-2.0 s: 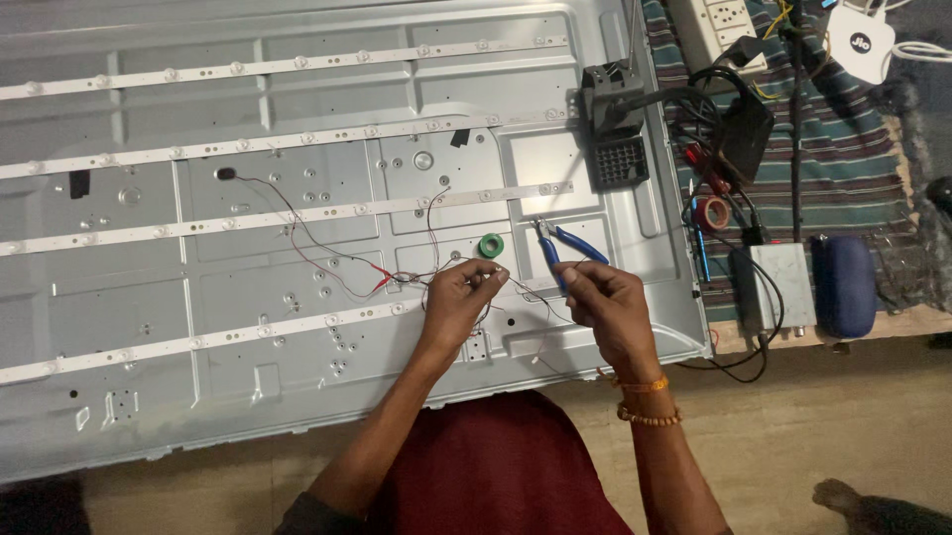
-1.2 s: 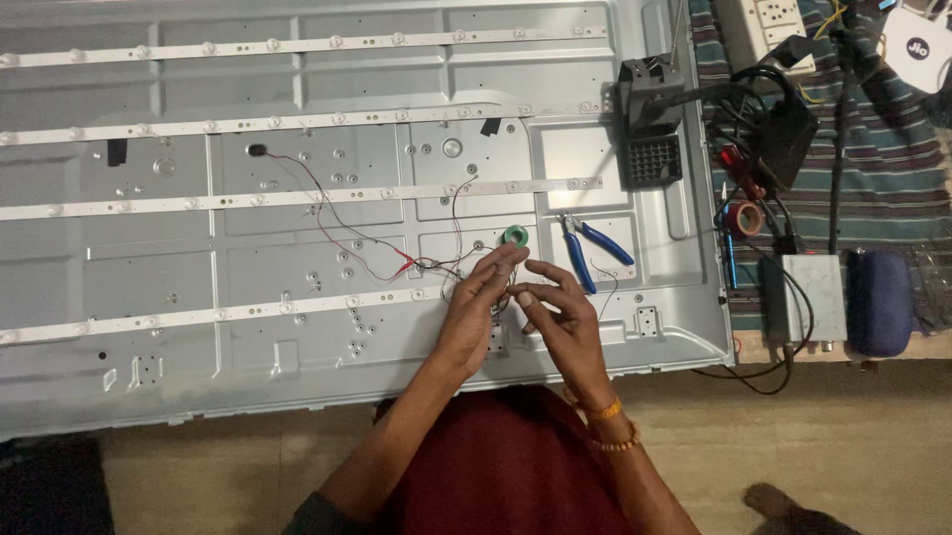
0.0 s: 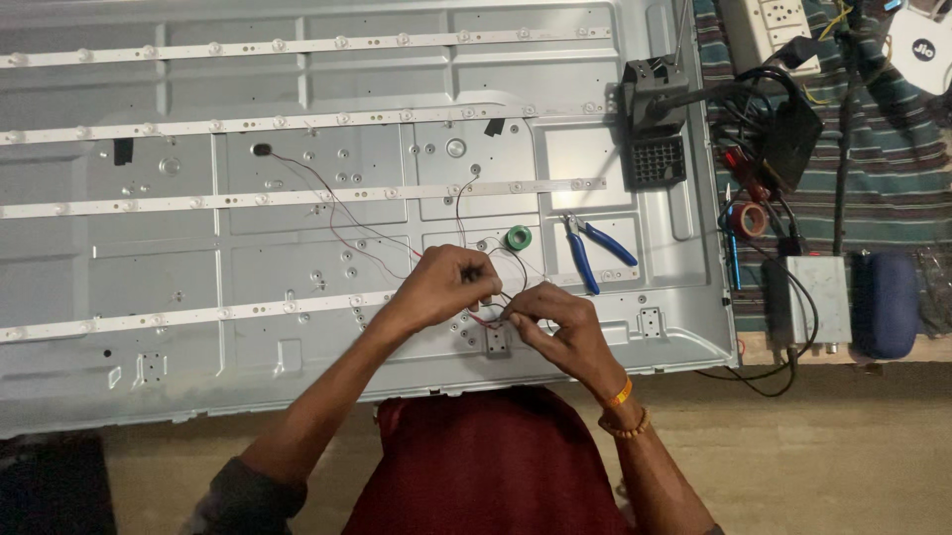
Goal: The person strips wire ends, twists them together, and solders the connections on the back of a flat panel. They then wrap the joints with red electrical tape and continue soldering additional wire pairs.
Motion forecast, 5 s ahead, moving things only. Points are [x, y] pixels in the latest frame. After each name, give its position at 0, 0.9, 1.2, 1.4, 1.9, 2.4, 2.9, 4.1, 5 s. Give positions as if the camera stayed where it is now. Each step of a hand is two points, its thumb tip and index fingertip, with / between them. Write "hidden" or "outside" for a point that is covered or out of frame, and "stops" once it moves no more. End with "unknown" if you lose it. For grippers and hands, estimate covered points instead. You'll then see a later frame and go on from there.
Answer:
thin red and black wires: [482, 288] [484, 279] [484, 274] [483, 267] [487, 266] [487, 265] [487, 267] [487, 276] [483, 276]
left hand: [495, 284]/[494, 290] [511, 303]/[509, 291] [507, 278]/[514, 287] [508, 275]/[517, 276] [522, 289]/[531, 284] [522, 292]/[530, 287] [524, 292]/[525, 295] [501, 288]/[507, 293] [513, 310]/[514, 299]
right hand: [511, 318]/[506, 313] [540, 312]/[535, 313] [548, 289]/[541, 274] [566, 284]/[567, 260] [539, 299]/[541, 289] [535, 299]/[540, 292] [532, 296]/[540, 281] [528, 301]/[530, 296] [529, 302]/[528, 298]

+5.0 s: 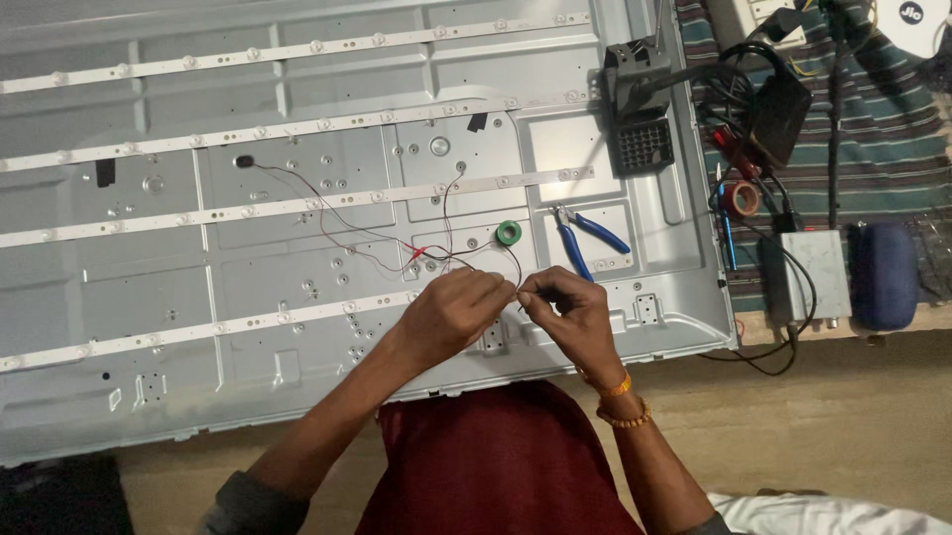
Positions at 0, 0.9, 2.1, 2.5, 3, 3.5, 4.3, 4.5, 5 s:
thin red and black wires: [473, 272] [475, 271] [473, 265] [469, 262] [470, 274] [469, 276] [450, 276] stops
left hand: [505, 304]/[505, 294] [494, 294]/[495, 272] [507, 276]/[495, 292] [503, 279]/[508, 262] [510, 299]/[517, 296] [490, 293]/[488, 293] [485, 251]/[481, 251] stops
right hand: [520, 295]/[520, 292] [520, 289]/[520, 286] [511, 291]/[512, 287] [512, 275]/[513, 271] [515, 289]/[511, 272] [515, 275]/[520, 265] [522, 240]/[508, 209] [563, 196]/[584, 165] [650, 67]/[669, 61]

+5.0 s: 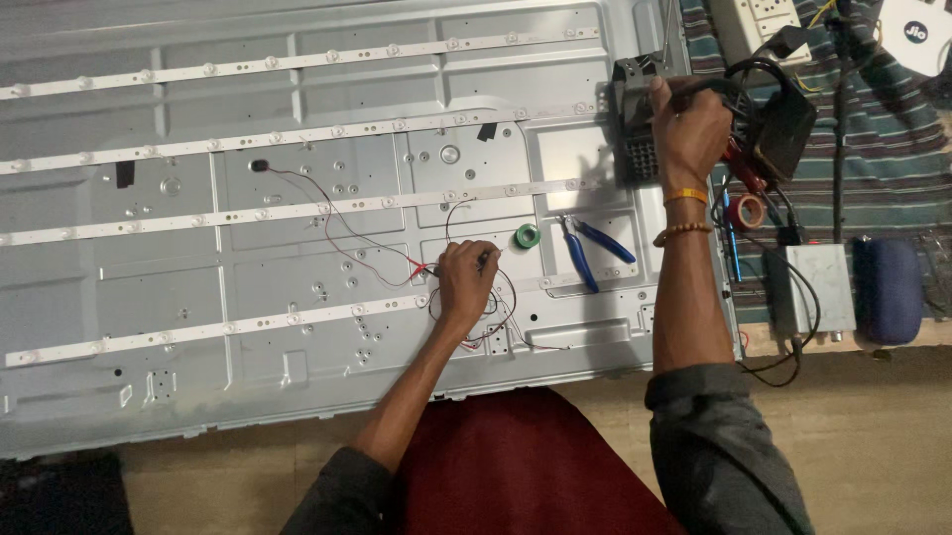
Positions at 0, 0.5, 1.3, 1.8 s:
soldering iron: [689, 91] [729, 122] [546, 308] [547, 309]
right hand: [657, 83]/[676, 77] [719, 116]/[715, 107] [537, 310]/[545, 295] [537, 310]/[545, 293]

